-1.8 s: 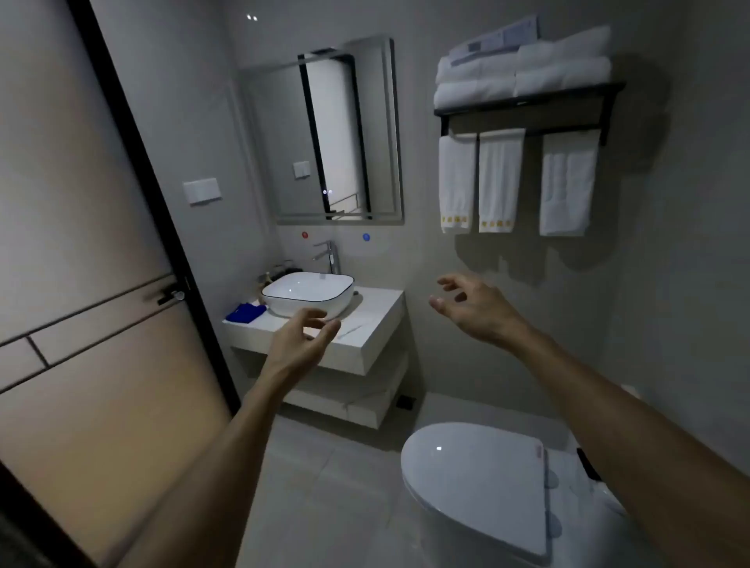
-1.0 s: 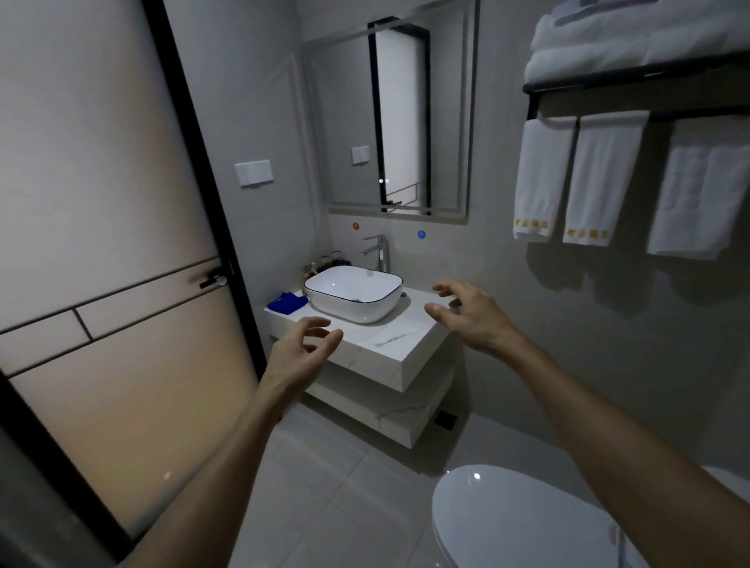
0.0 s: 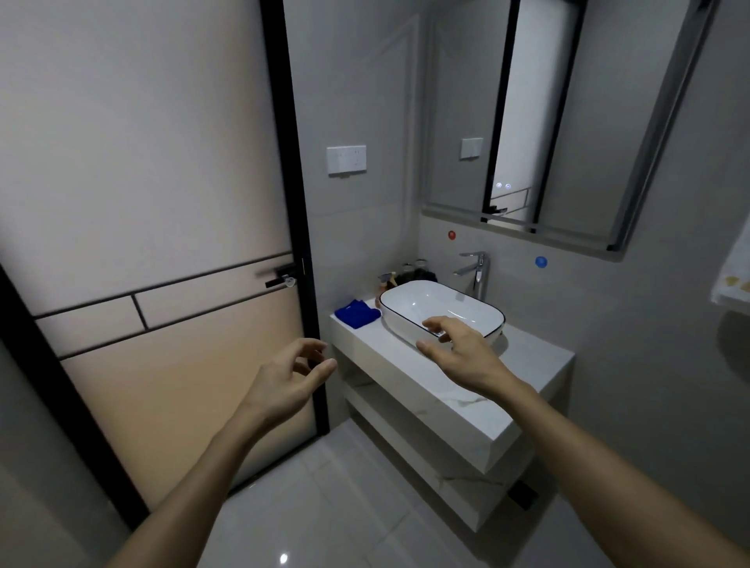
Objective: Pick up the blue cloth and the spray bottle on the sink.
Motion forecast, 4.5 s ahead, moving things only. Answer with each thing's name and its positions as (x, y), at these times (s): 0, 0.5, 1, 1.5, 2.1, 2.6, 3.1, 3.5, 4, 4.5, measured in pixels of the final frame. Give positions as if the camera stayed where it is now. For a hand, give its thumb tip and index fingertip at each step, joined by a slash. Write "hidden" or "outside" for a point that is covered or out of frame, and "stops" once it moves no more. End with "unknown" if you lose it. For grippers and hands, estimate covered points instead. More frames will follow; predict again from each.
blue cloth: (357, 314) (357, 314) (357, 314) (357, 314) (357, 314) (356, 312) (357, 325) (353, 314) (343, 276) (345, 260)
left hand: (332, 359)/(328, 345) (315, 306)/(314, 297) (334, 281)/(331, 277) (333, 282)/(331, 279) (332, 285)/(332, 287) (332, 304)/(333, 303) (332, 306)/(334, 305) (332, 296)/(335, 296) (336, 274)/(346, 283) (336, 244)/(346, 251)
right hand: (419, 338)/(424, 320) (382, 301)/(387, 291) (383, 279)/(384, 273) (369, 277)/(371, 274) (357, 288)/(360, 286) (346, 319)/(352, 309) (353, 338)/(353, 326) (359, 307)/(357, 311) (349, 272)/(345, 274) (356, 249)/(350, 247)

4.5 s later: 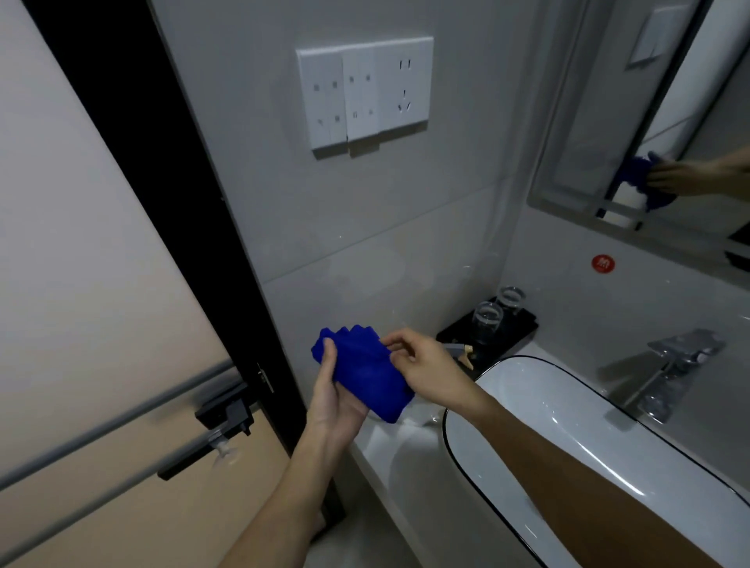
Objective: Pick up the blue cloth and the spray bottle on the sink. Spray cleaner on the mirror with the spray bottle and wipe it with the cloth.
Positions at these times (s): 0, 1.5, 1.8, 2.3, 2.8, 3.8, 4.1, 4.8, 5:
blue cloth: (364, 371) (458, 355) (494, 333) (525, 325) (561, 311) outside outside hidden hidden
orange spray bottle: (461, 356) (461, 356) (461, 356) (446, 372) (462, 339) (737, 231) outside hidden hidden
left hand: (341, 341)/(368, 340) (426, 300)/(445, 320) (428, 338)/(432, 337) (445, 364)/(440, 350) (472, 321)/(466, 319) outside outside unknown
right hand: (394, 352)/(379, 342) (477, 324)/(465, 324) (514, 307)/(500, 306) (544, 301)/(531, 302) (587, 289)/(570, 290) outside unknown

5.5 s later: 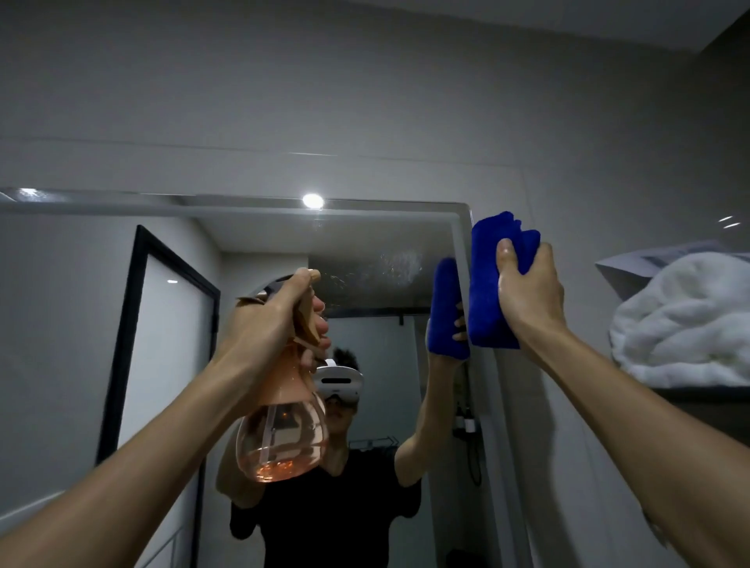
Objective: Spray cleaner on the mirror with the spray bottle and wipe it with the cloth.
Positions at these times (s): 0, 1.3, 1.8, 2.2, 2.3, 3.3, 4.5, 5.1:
blue cloth: (497, 280) (375, 247) (455, 255) (358, 281) (376, 312) (373, 298) (291, 248) (331, 276)
orange spray bottle: (282, 391) (248, 373) (255, 375) (259, 379) (259, 378) (240, 384) (65, 394) (75, 395)
left hand: (312, 269)/(327, 303) (261, 282)/(285, 300) (260, 283)/(285, 301) (265, 285)/(288, 303) (267, 287)/(289, 304) (260, 287)/(279, 309) (111, 291)/(146, 318) (111, 293)/(147, 317)
right hand: (510, 241)/(516, 250) (364, 227)/(374, 202) (448, 230)/(466, 212) (355, 291)/(358, 257) (374, 326)/(379, 291) (371, 322)/(380, 284) (279, 230)/(298, 203) (325, 262)/(341, 232)

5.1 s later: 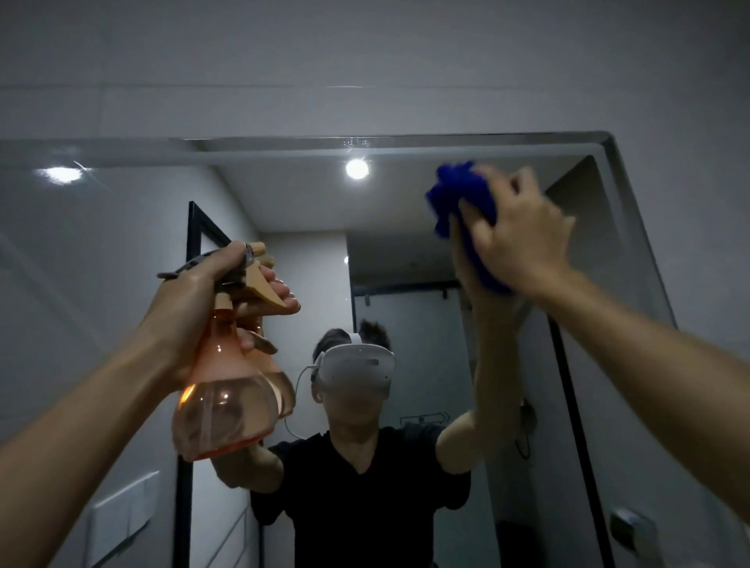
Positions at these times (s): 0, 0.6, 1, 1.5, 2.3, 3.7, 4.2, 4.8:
blue cloth: (473, 220) (366, 278) (490, 177) (384, 260) (397, 270) (373, 181) (218, 299) (275, 180)
orange spray bottle: (225, 363) (220, 365) (223, 361) (226, 361) outside (14, 394) (11, 395) (20, 398)
left hand: (245, 244)/(277, 274) (249, 247)/(277, 271) (249, 243)/(279, 271) (253, 245)/(277, 273) (46, 264)/(74, 305) (47, 266)/(100, 292) (46, 270)/(99, 296) (48, 270)/(104, 301)
right hand: (470, 202)/(484, 166) (364, 297)/(367, 251) (481, 150)/(499, 132) (379, 280)/(387, 238) (386, 281)/(413, 244) (357, 155)/(382, 124) (217, 329)/(225, 273) (257, 159)/(281, 128)

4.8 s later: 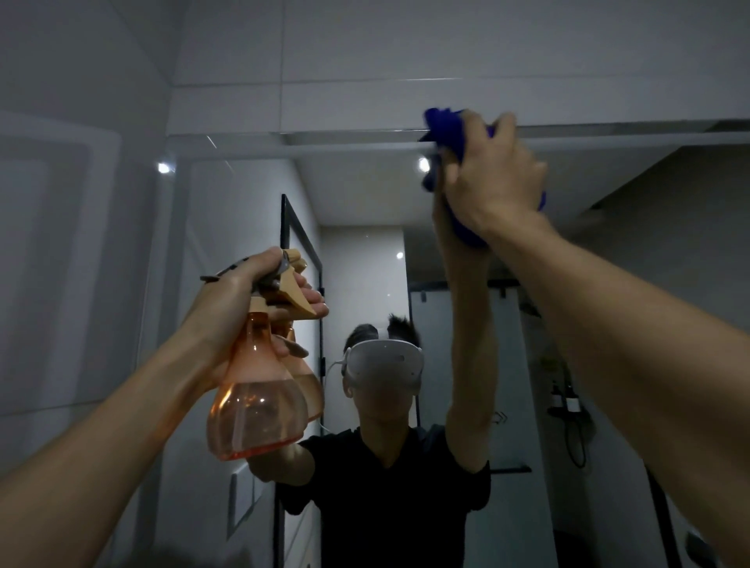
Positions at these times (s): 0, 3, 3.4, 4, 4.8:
blue cloth: (458, 170) (235, 289) (239, 184) (409, 233) outside
orange spray bottle: (258, 365) outside (64, 508) (251, 514) outside
left hand: (283, 251)/(309, 282) outside unknown
right hand: (449, 149)/(470, 118) (229, 330)/(229, 274) (226, 199)/(240, 160) (403, 248)/(415, 205) outside

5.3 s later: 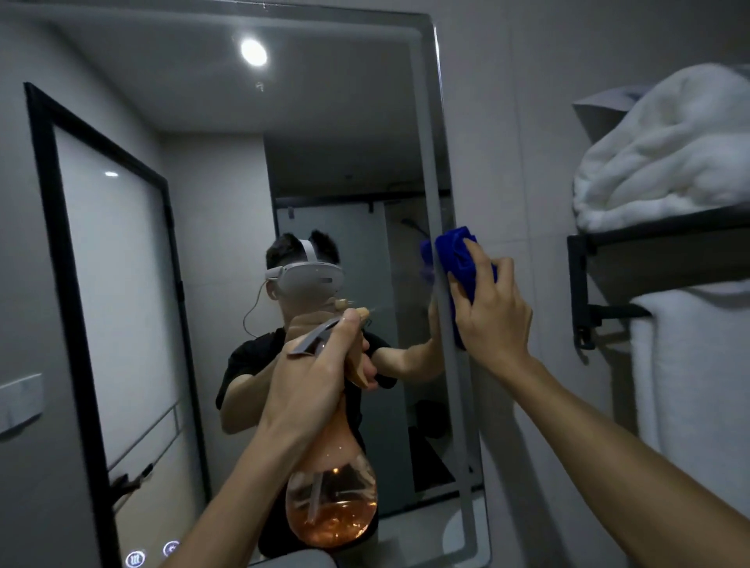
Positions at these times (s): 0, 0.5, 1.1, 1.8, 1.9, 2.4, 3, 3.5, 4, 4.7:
blue cloth: (464, 272) (378, 272) (413, 208) (452, 221) (409, 209) (353, 352) (348, 331) (253, 226) (316, 281) (298, 343)
orange spray bottle: (330, 439) (282, 430) (235, 451) (213, 461) (205, 460) (118, 516) outside outside outside outside
left hand: (355, 308)/(373, 342) (294, 308)/(318, 327) (242, 328)/(277, 343) (227, 329)/(261, 347) (216, 328)/(249, 346) (135, 363)/(186, 377) (30, 382)/(75, 393) outside/(16, 383) outside outside
right hand: (452, 281)/(470, 243) (371, 298)/(381, 250) (399, 202)/(422, 165) (438, 213)/(469, 183) (396, 203)/(422, 167) (357, 376)/(359, 328) (337, 345)/(362, 305) (234, 243)/(265, 203) (310, 290)/(330, 249) (292, 360)/(308, 314)

